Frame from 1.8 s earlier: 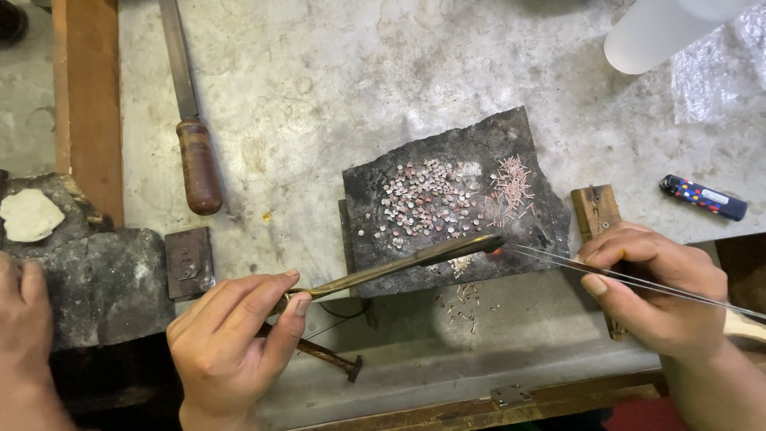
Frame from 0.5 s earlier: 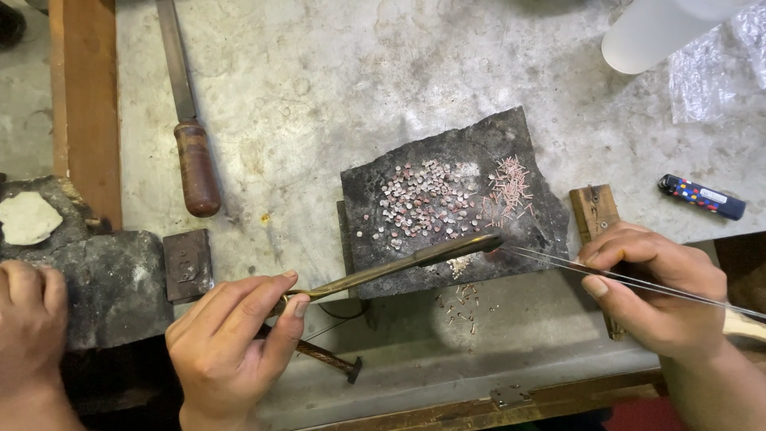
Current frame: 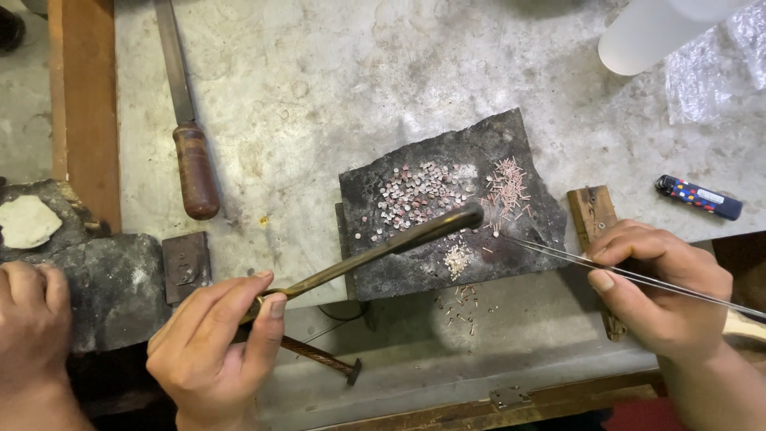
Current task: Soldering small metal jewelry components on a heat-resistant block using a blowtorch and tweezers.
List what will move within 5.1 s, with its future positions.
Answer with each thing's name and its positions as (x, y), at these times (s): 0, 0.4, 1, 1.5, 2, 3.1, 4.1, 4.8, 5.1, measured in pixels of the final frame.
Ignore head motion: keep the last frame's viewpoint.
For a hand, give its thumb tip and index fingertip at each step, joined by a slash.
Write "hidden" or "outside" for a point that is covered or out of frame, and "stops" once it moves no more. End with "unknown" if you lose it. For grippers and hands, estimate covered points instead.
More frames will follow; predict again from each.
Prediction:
brass blowtorch: (353, 262) (347, 256) (363, 263) (361, 267) (356, 266) (354, 266) (351, 265) (322, 241) (321, 242)
long steel tweezers: (638, 278) (634, 275) (620, 297) (637, 288) (637, 295) (629, 301) (629, 297) stops
left hand: (277, 293)/(268, 279) (270, 291)/(258, 278) (286, 291)/(276, 280) (285, 294)/(273, 283) (277, 297)/(266, 285) (275, 296)/(266, 284) (275, 293)/(267, 284) (239, 290)/(229, 276) (239, 289)/(230, 276)
right hand: (595, 272)/(604, 261) (589, 270)/(599, 259) (569, 288)/(577, 277) (585, 278)/(594, 267) (575, 282)/(584, 273) (568, 287)/(573, 278) (570, 287)/(575, 276) (569, 287)/(576, 272) (570, 287)/(577, 269)

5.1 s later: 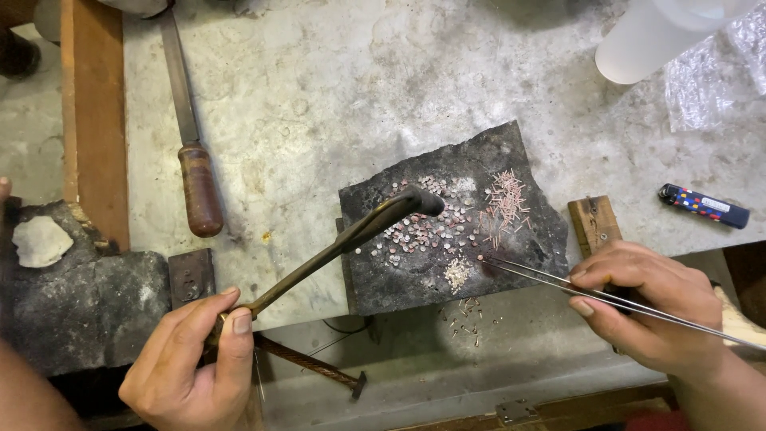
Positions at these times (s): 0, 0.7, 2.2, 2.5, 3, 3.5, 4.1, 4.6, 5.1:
brass blowtorch: (321, 257) (325, 258) (340, 271) (341, 271) (359, 291) (359, 290) (367, 290) stops
left hand: (240, 307)/(232, 293) (246, 307)/(236, 294) (260, 311)/(250, 296) (260, 310)/(251, 297) (281, 314)/(273, 303) (285, 315)/(274, 304) (292, 314)/(283, 303) stops
right hand: (571, 300)/(578, 282) (570, 302)/(570, 288) (575, 295)/(578, 279) (575, 295)/(577, 278) (580, 295)/(585, 279) (584, 298)/(588, 284) stops

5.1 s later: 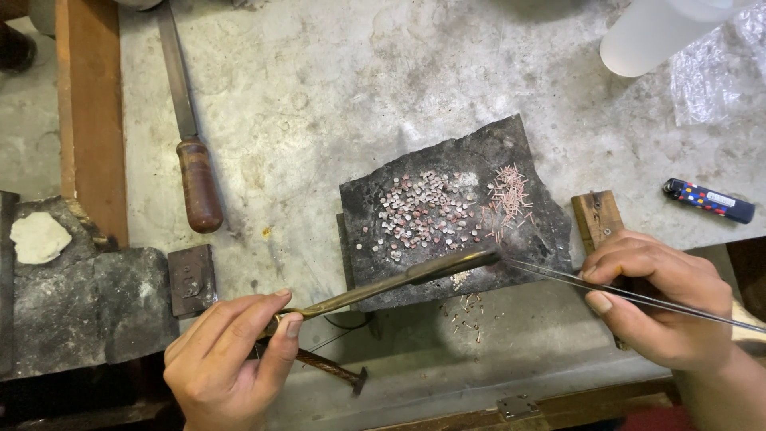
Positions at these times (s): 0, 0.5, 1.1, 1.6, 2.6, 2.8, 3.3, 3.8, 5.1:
brass blowtorch: (369, 289) (370, 287) (373, 287) (374, 287) (372, 288) (372, 287) (347, 276) (352, 280) (314, 247)
left hand: (297, 311)/(287, 299) (301, 310)/(288, 299) (305, 311)/(292, 297) (302, 309)/(292, 298) (301, 310)/(291, 298) (304, 313)/(292, 292) (273, 308)/(262, 290) (279, 304)/(270, 294) (232, 302)/(222, 287)

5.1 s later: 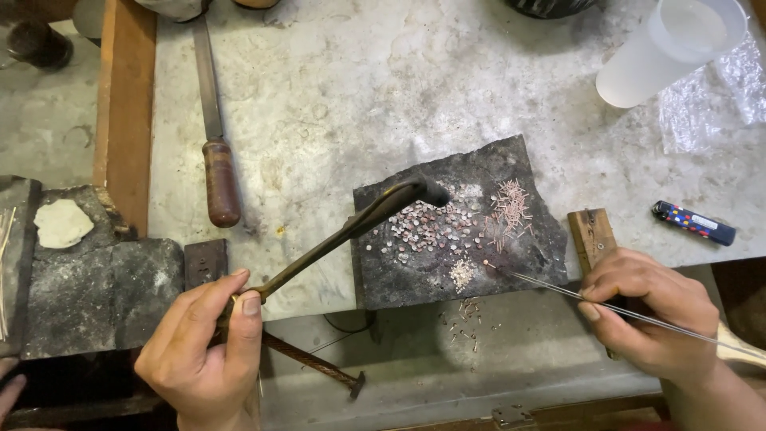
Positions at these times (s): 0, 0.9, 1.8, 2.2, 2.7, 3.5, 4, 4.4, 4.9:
brass blowtorch: (329, 244) (373, 286) (345, 254) stops
long steel tweezers: (632, 314) (639, 311) (632, 331) (631, 331) (626, 343) (624, 308) (643, 301) (642, 300) (649, 303)
tiny copper-colored stud: (488, 263) hidden (495, 281) (495, 281) (487, 302) hidden hidden hidden hidden
left hand: (250, 291)/(241, 276) (305, 306)/(297, 287) (267, 300)/(257, 280) (267, 298)/(258, 280) (268, 300)/(256, 280) (268, 295)/(259, 280) stops
right hand: (578, 303)/(586, 297) (579, 299)/(588, 295) (598, 327)/(602, 318) (594, 327)/(601, 318) (587, 336)/(589, 330) (571, 299)/(581, 285) (592, 287)/(601, 281) (589, 285)/(597, 274) (600, 294)/(605, 285)

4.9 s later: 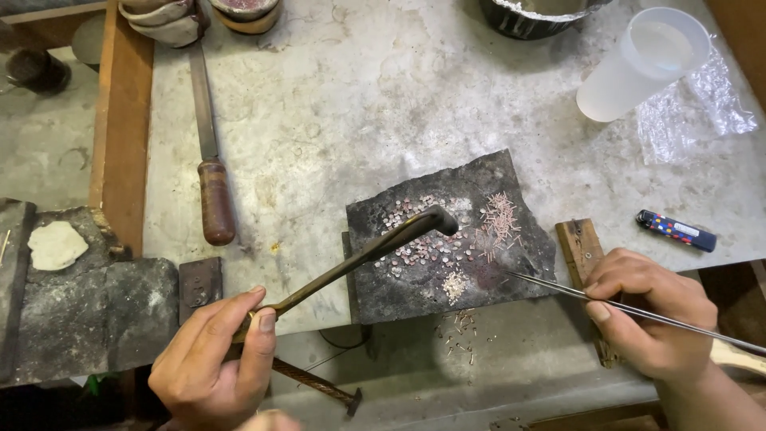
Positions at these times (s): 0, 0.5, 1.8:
brass blowtorch: (340, 268) (342, 268) (327, 255)
long steel tweezers: (636, 310) (642, 309) (493, 394)
right hand: (588, 303)/(593, 294) (596, 304)/(598, 295) (462, 374)/(471, 366)

